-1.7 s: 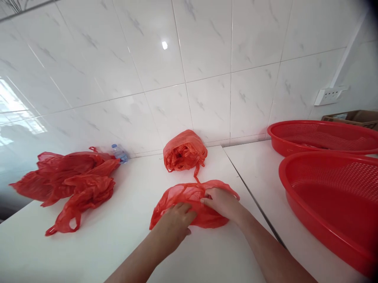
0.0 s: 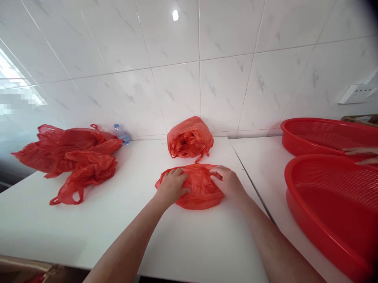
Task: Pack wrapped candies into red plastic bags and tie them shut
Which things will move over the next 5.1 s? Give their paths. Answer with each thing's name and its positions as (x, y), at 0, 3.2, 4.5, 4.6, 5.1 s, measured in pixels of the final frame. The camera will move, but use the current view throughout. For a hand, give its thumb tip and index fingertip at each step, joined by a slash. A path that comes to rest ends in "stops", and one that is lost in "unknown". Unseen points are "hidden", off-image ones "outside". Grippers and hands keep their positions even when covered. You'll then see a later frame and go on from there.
red plastic bag: (195, 187) hidden (197, 186) (197, 186) (187, 190)
handful of wrapped candies: hidden hidden hidden (299, 168) (196, 182)

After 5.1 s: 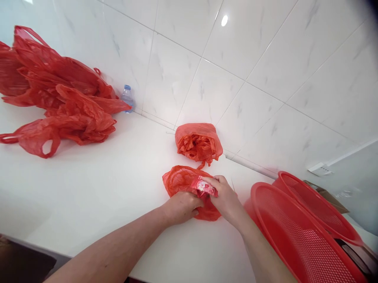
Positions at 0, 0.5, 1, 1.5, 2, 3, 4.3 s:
red plastic bag: (190, 191) (200, 190) (203, 193) (200, 192) (202, 192) (204, 192) (209, 184)
handful of wrapped candies: (205, 188) (198, 186) (195, 181) (196, 184) (203, 190) (201, 189) (201, 182)
left hand: (192, 209)/(196, 215) (194, 203)/(200, 202) (188, 182)/(196, 171) (188, 181)/(195, 176) (188, 178)/(191, 171) (179, 167)/(176, 168) (185, 153)/(184, 156)
right hand: (216, 195)/(204, 178) (224, 189)/(235, 180) (226, 192)/(226, 192) (226, 191)/(221, 195) (229, 191)/(224, 190) (237, 191)/(233, 192) (247, 174)/(248, 169)

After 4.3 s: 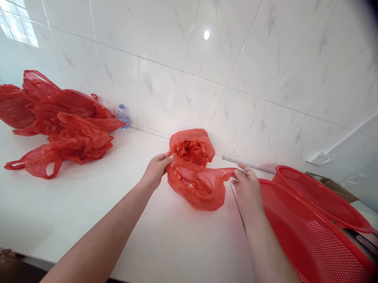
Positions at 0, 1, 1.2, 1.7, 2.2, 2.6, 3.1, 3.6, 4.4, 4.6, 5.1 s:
red plastic bag: (200, 186) (197, 193) (197, 195) (196, 196) (194, 207) (196, 209) (195, 206) (195, 209) (197, 209) (198, 206) (196, 204)
right hand: (234, 171)/(237, 167) (220, 186)/(230, 173) (222, 175)/(219, 169) (222, 172)/(209, 175) (195, 183)/(192, 187) (199, 180)/(197, 185) (204, 183)/(195, 176) (198, 188)/(196, 185) (202, 187)/(199, 180) (213, 181)/(211, 178) (202, 188)/(202, 177)

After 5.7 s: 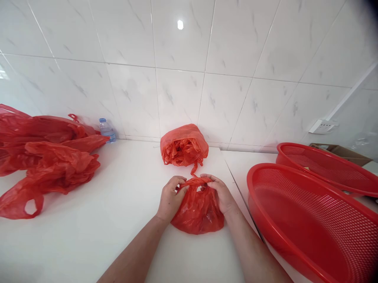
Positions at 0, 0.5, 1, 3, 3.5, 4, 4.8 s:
red plastic bag: (197, 208) (198, 194) (198, 187) hidden hidden hidden hidden
left hand: (186, 186)/(186, 187) (171, 179)/(172, 178) (167, 177)/(167, 177) unknown
right hand: (207, 184)/(203, 177) (220, 177)/(224, 175) (224, 177)/(227, 175) (198, 187)/(196, 184) (199, 187)/(195, 185) (200, 186)/(196, 184) (186, 175)/(185, 165)

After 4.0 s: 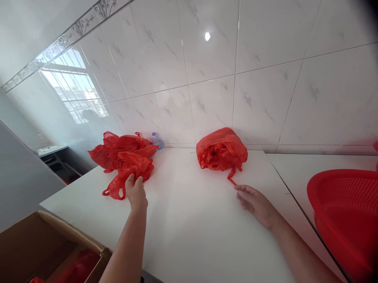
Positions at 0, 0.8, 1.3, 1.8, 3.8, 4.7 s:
bundle of red plastic bags: (221, 150) (221, 148) (218, 147) (218, 149) hidden (210, 158)
red plastic bag: hidden hidden hidden hidden (243, 189) (243, 201)
right hand: (239, 191)/(235, 189) (223, 178)/(221, 168) (218, 168)/(223, 156) (222, 162)/(225, 156) (272, 201)/(265, 193) (253, 206)/(249, 197)

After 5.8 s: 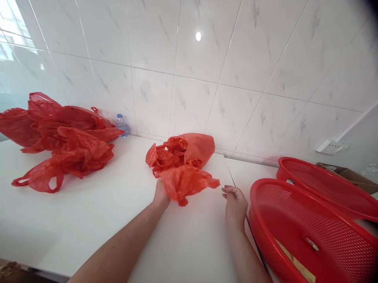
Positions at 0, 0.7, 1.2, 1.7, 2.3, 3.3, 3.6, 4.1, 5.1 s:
red plastic bag: hidden (186, 205) (197, 195) (204, 198) (200, 204) (206, 200) (205, 201) (197, 189) (197, 192)
right hand: (227, 189)/(225, 189) (201, 201)/(196, 189) (211, 189)/(209, 191) (228, 186)/(224, 187) (217, 191)/(222, 181) (210, 203)/(201, 197) (205, 195)/(205, 191) (201, 200)/(198, 192) unknown

